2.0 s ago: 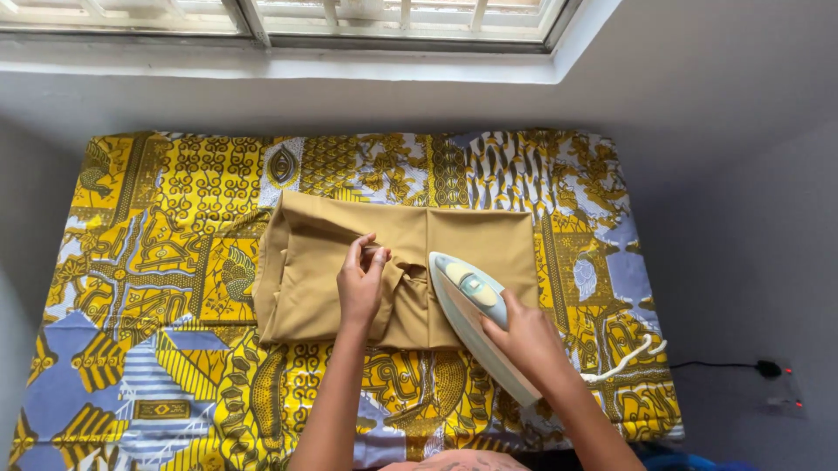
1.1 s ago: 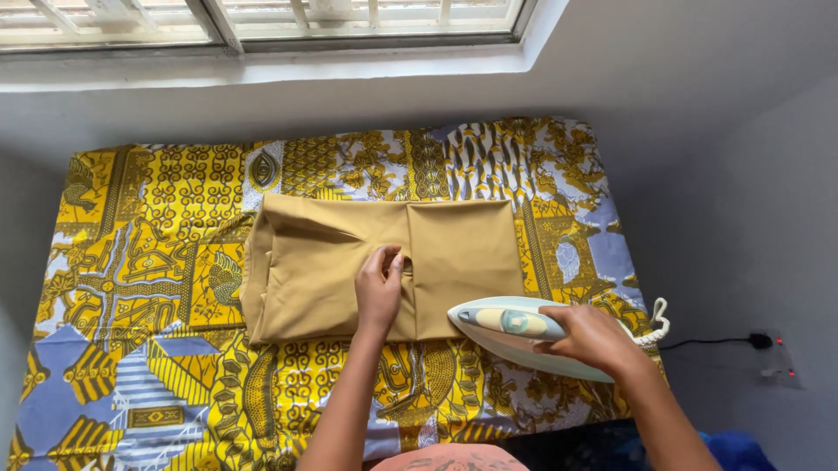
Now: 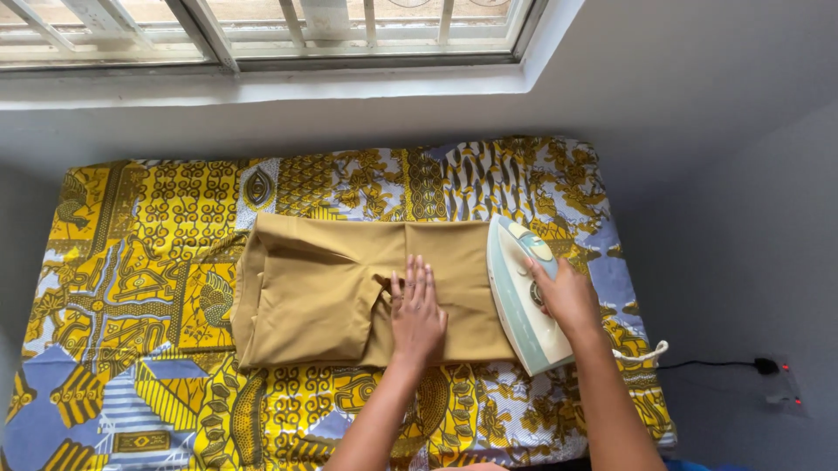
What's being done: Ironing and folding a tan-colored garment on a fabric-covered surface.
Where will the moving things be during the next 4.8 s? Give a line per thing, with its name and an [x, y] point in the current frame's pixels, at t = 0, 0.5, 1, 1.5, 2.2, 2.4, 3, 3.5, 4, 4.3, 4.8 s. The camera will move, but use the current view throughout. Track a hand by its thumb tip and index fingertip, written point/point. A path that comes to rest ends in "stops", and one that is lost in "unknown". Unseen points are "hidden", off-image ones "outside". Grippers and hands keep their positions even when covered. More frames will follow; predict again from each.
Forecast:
white and grey-blue steam iron: [529, 293] [589, 225] [606, 203] [587, 210] stops
left hand: [443, 303]/[428, 263] [509, 294]/[494, 258] [622, 270]/[602, 231] [528, 305]/[525, 298] [244, 326]/[229, 309] [245, 324]/[229, 312] [273, 297]/[257, 269] [261, 283]/[253, 281] [236, 258]/[249, 256] [280, 269]/[271, 259] [289, 254]/[274, 223]
right hand: [528, 259]/[549, 269] [640, 221]/[605, 232] [653, 220]/[639, 211] [617, 262]/[614, 268] [267, 366]/[268, 337] [277, 354]/[268, 327] [313, 278]/[314, 269] [331, 331]/[297, 282] [353, 272]/[354, 257] [352, 262]/[374, 233] [334, 239]/[341, 233]

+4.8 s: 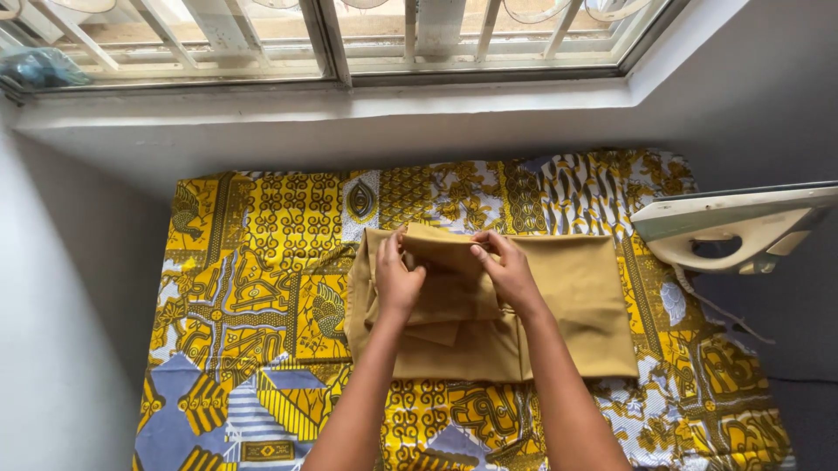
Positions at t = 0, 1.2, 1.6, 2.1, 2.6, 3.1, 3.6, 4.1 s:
left hand: [421, 264]/[407, 235] [428, 259]/[403, 231] [432, 316]/[412, 261] [407, 294]/[398, 287] [421, 214]/[419, 203] [410, 201]/[422, 194] [426, 197]/[437, 181] [394, 369]/[397, 371]
right hand: [472, 251]/[476, 245] [460, 251]/[469, 231] [452, 268]/[461, 251] [500, 301]/[490, 312] [484, 222]/[478, 213] [491, 227]/[482, 212] [515, 213]/[514, 192] [480, 366]/[470, 369]

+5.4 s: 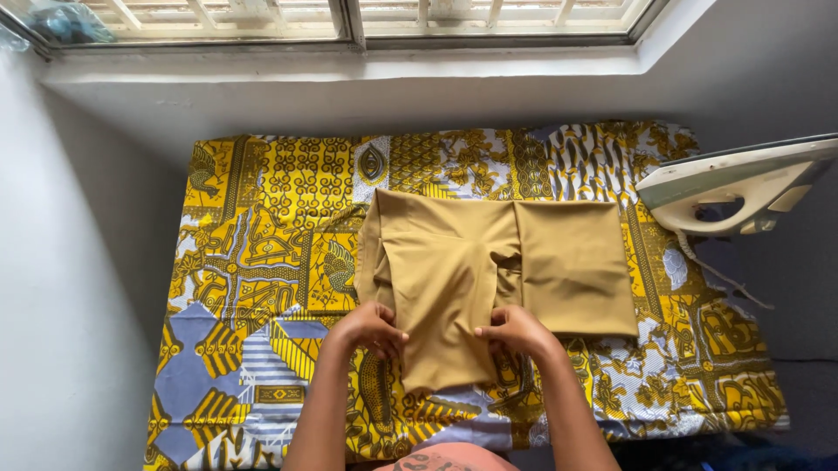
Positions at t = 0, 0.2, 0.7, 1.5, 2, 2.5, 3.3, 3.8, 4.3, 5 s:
left hand: [407, 329]/[397, 329] [407, 333]/[400, 332] [400, 316]/[393, 306] [401, 235]/[389, 232] [397, 251]/[378, 234] [412, 315]/[397, 277] [416, 292]/[398, 260] [414, 287]/[425, 274] [405, 283]/[407, 275] [420, 265]/[410, 251]
right hand: [477, 326]/[486, 330] [479, 337]/[487, 336] [492, 332]/[489, 329] [491, 236]/[489, 234] [486, 254]/[493, 233] [472, 306]/[487, 301] [492, 273]/[502, 260] [488, 308]/[473, 271] [486, 301]/[472, 285] [463, 251]/[476, 230]

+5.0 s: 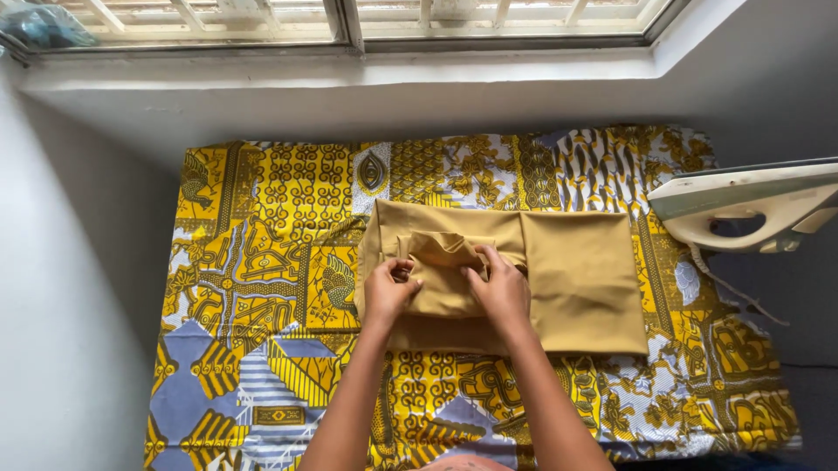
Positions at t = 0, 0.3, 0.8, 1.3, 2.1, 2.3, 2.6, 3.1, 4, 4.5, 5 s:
left hand: [421, 283]/[410, 268] [415, 243]/[409, 237] [414, 236]/[409, 230] [407, 251]/[407, 241] [419, 286]/[407, 258] [402, 278]/[412, 260] [405, 215]/[419, 202] [393, 318]/[400, 309] [415, 333]/[410, 319] [405, 299]/[415, 305] [410, 271]/[412, 268]
right hand: [466, 272]/[479, 249] [477, 227]/[482, 217] [473, 234]/[482, 223] [479, 251]/[472, 240] [470, 286]/[471, 259] [476, 286]/[468, 262] [500, 219]/[481, 201] [482, 323]/[469, 313] [461, 354]/[460, 336] [460, 339]/[433, 302] [449, 327]/[424, 295]

